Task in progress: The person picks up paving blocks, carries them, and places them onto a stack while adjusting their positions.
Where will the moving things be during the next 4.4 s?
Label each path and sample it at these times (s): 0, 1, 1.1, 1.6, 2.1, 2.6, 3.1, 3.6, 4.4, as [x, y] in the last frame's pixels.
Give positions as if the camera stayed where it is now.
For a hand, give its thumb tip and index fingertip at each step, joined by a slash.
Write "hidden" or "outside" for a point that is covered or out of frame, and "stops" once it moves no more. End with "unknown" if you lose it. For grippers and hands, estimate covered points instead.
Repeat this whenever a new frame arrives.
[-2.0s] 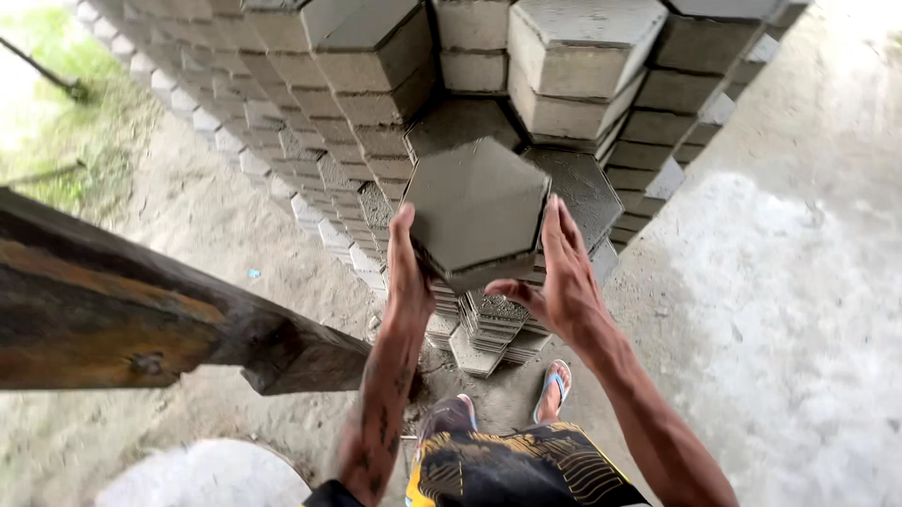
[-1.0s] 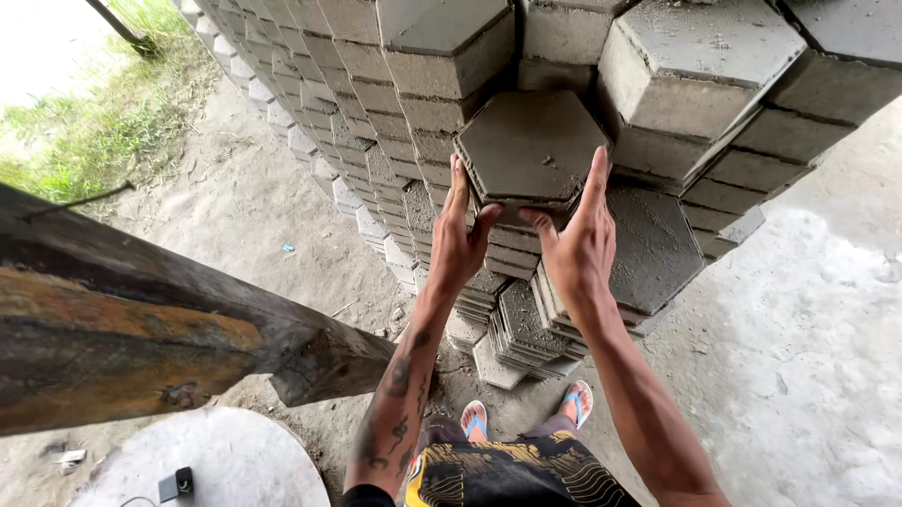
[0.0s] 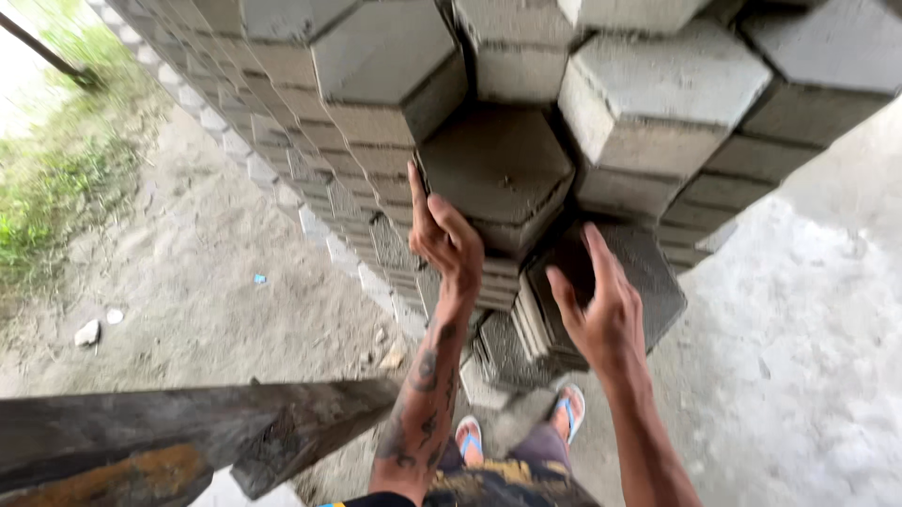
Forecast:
left hand: [432, 206]/[410, 172] [447, 330]/[422, 289] [448, 381]/[438, 339] [556, 450]/[512, 418] outside outside outside outside outside
right hand: [553, 275]/[587, 228] [575, 360]/[553, 356] [521, 398]/[507, 384] [519, 407]/[487, 467] outside outside outside outside outside

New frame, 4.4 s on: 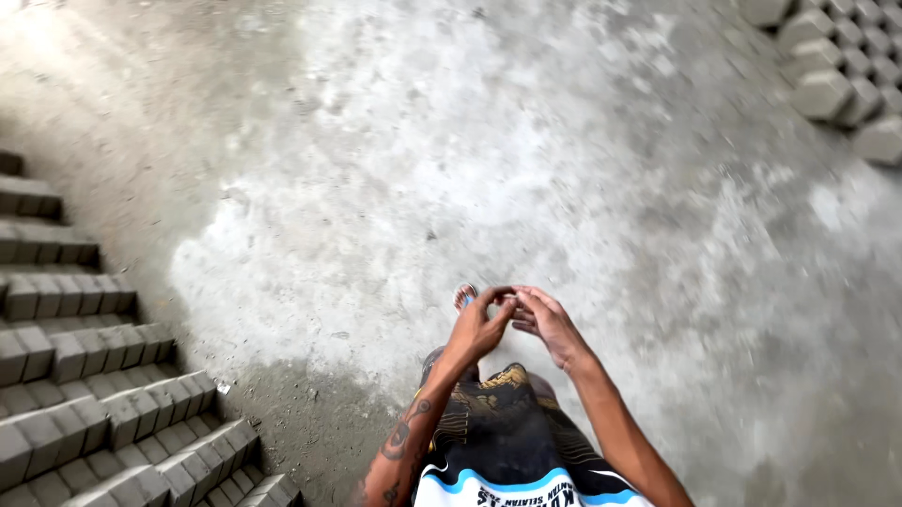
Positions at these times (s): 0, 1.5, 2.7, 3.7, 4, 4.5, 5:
left hand: [516, 302]/[517, 289] outside outside outside outside outside outside
right hand: [519, 292]/[509, 288] outside outside outside outside outside outside

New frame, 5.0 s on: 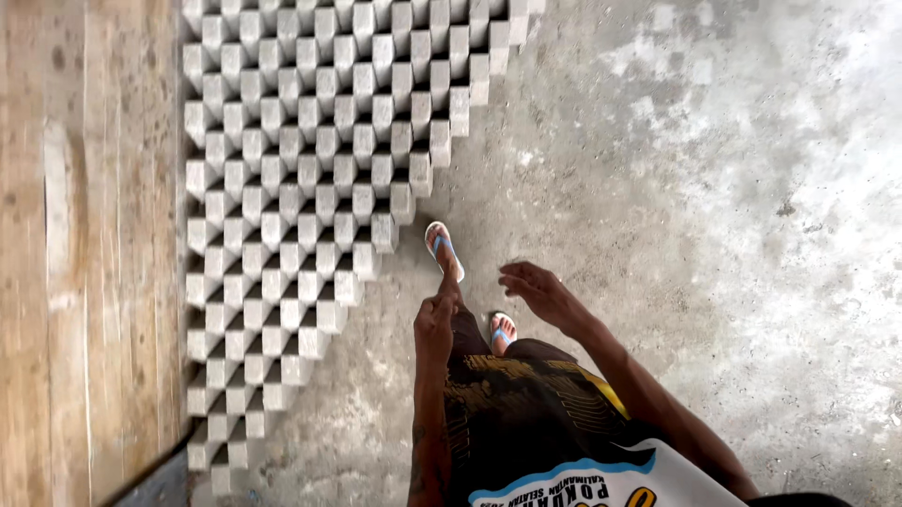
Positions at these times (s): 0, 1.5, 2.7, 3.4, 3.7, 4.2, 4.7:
left hand: [447, 296]/[452, 295] outside outside outside outside outside outside
right hand: [501, 279]/[497, 272] outside outside outside outside outside outside

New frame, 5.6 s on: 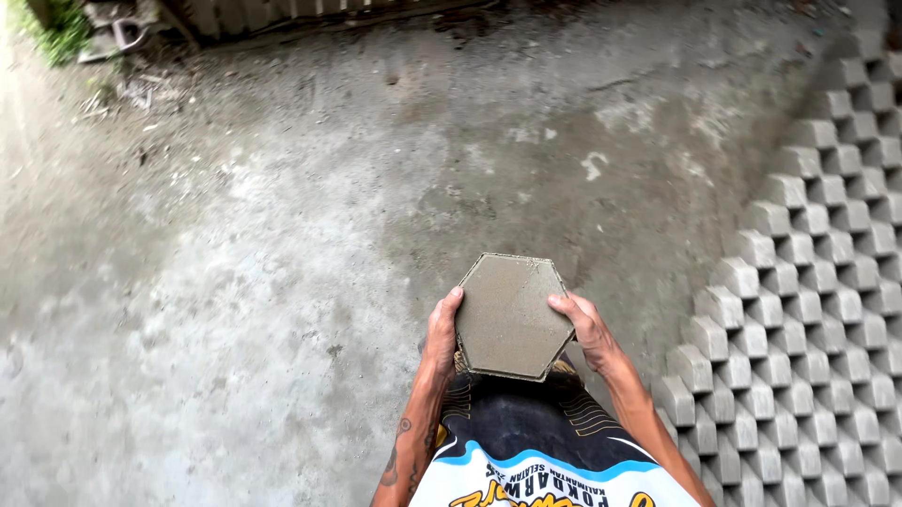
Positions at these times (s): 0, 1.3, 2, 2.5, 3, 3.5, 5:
dark gray hexagonal paving block: [513, 315] [130, 68] outside outside outside outside outside
left hand: [461, 289]/[467, 304] [109, 117]/[148, 132] outside outside outside outside outside
right hand: [547, 300]/[536, 301] [89, 20]/[115, 47] outside outside outside outside outside

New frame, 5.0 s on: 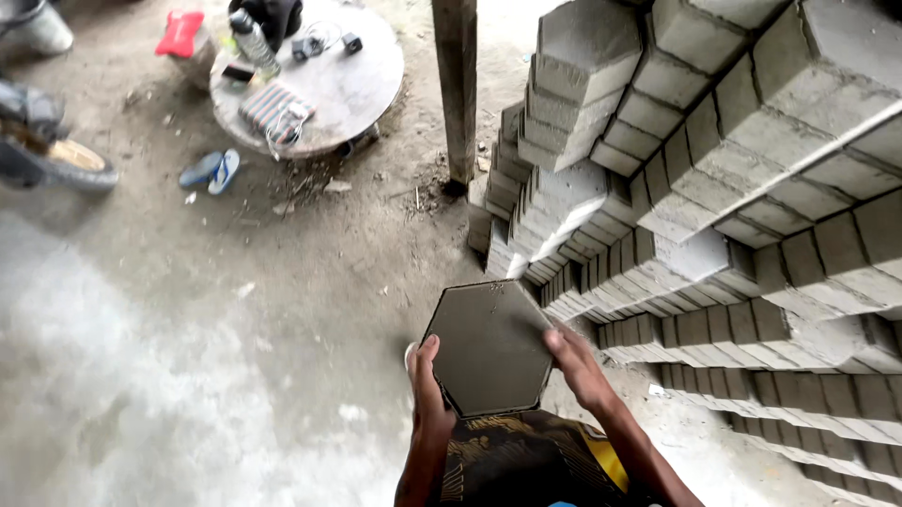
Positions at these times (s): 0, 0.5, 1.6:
dark gray hexagonal paving block: [488, 348] [494, 95] outside
left hand: [430, 340]/[421, 339] [440, 70]/[447, 97] outside
right hand: [553, 331]/[536, 310] [473, 161]/[542, 104] outside

